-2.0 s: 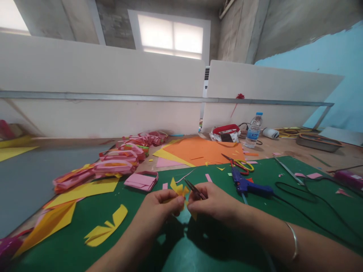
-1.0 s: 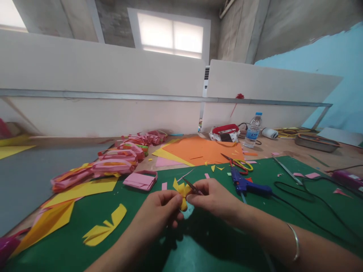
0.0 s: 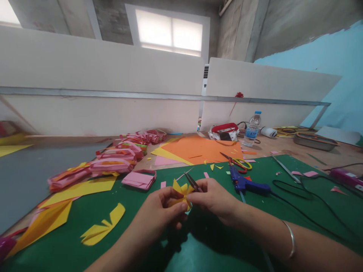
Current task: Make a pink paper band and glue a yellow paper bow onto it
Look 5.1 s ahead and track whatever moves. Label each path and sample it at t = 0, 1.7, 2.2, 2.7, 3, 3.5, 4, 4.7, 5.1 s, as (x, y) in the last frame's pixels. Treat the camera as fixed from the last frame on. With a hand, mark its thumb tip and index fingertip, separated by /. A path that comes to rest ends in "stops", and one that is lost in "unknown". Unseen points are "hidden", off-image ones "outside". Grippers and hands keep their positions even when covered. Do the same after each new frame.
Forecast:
yellow paper bow: (181, 193) hidden (159, 181) (175, 192) (186, 200) (186, 200) (186, 202) stops
blue hot glue gun: (242, 182) (242, 182) (242, 182) (241, 180) (247, 165) (237, 203) (234, 213) (232, 216) (233, 213)

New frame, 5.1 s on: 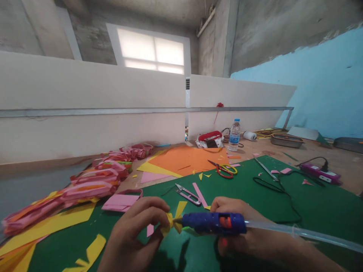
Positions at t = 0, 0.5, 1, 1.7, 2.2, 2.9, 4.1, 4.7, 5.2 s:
yellow paper bow: (174, 221) (174, 222) (168, 214) (166, 195) (170, 197) (167, 199) (167, 209) (165, 209) (168, 213)
pink paper band with handle: (120, 202) (120, 202) (120, 202) (120, 202) (134, 201) (156, 198) (161, 203) stops
blue hot glue gun: (215, 223) (214, 225) (246, 180) stops
left hand: (162, 223)/(167, 233) (163, 222)/(166, 233) (164, 211)/(162, 214) (142, 209)/(144, 185) unknown
right hand: (216, 258)/(221, 238) (215, 262)/(221, 243) (260, 183)/(247, 170) (176, 192)/(180, 196) (177, 192)/(182, 196) (174, 194)/(181, 197) (174, 205)/(176, 209) (171, 207)/(175, 213) (172, 205)/(173, 194)

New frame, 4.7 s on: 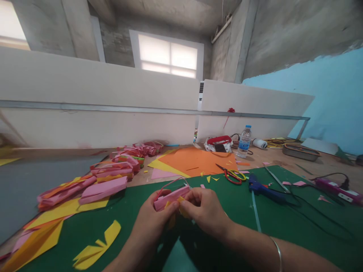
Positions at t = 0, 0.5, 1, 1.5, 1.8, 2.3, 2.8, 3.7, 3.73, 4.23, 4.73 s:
yellow paper bow: (177, 204) (179, 208) (178, 205) (174, 206) (175, 208) (176, 204) (176, 206) (178, 205) (178, 204) (178, 204) (176, 212)
pink paper band with handle: (172, 199) (174, 200) (171, 199) (171, 200) (172, 202) (170, 198) (171, 200) (170, 200) (171, 199) (174, 201) (173, 208)
left hand: (183, 200)/(172, 193) (184, 199)/(176, 193) (181, 201)/(176, 193) (180, 202)/(171, 194) (182, 203)/(174, 196) (178, 197)/(174, 193) (182, 199)/(175, 196) (182, 201)/(178, 196) (181, 200)/(178, 196) (174, 192)/(179, 191) (167, 187)/(170, 193)
right hand: (182, 203)/(186, 209) (184, 202)/(184, 192) (184, 199)/(185, 185) (182, 202)/(186, 211) (186, 208)/(186, 211) (198, 186)/(201, 198) (181, 200)/(186, 208) (189, 192)/(187, 199) (191, 190)/(188, 196) (188, 191)/(188, 186) (186, 204)/(183, 195)

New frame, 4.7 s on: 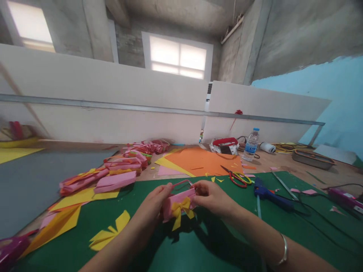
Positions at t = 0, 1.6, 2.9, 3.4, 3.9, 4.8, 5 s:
yellow paper bow: (182, 208) (139, 198) (144, 170) (119, 185) stops
pink paper band with handle: (179, 203) (140, 190) (144, 166) (120, 180) stops
pink paper bag with bow: (116, 181) (156, 153) (123, 171) stops
pink paper bag with bow: (83, 181) (83, 181) hidden (89, 177) (84, 180) (77, 182) (77, 182)
left hand: (175, 183)/(177, 189) (127, 182)/(131, 185) unknown
right hand: (192, 201)/(190, 192) (163, 155)/(165, 151) (149, 164)/(150, 164) (126, 184)/(132, 177) (124, 189)/(129, 181) (121, 227)/(115, 210) (123, 231)/(114, 222)

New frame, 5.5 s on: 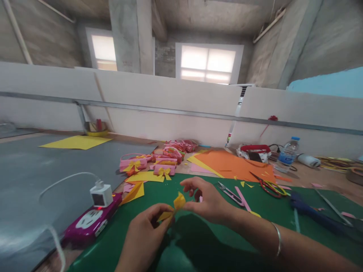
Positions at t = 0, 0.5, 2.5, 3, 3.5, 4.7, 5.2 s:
pink thread snips: (231, 194) (231, 194) (231, 194) (231, 194) (232, 189) (274, 196) (274, 196)
flat yellow bow cutout: (172, 209) (192, 215) (156, 197) stops
left hand: (174, 216)/(174, 214) (199, 227)/(195, 216) unknown
right hand: (185, 209)/(180, 187) (202, 215)/(201, 217) (265, 204)/(260, 200) (318, 233)/(293, 217) (241, 212)/(230, 194) unknown

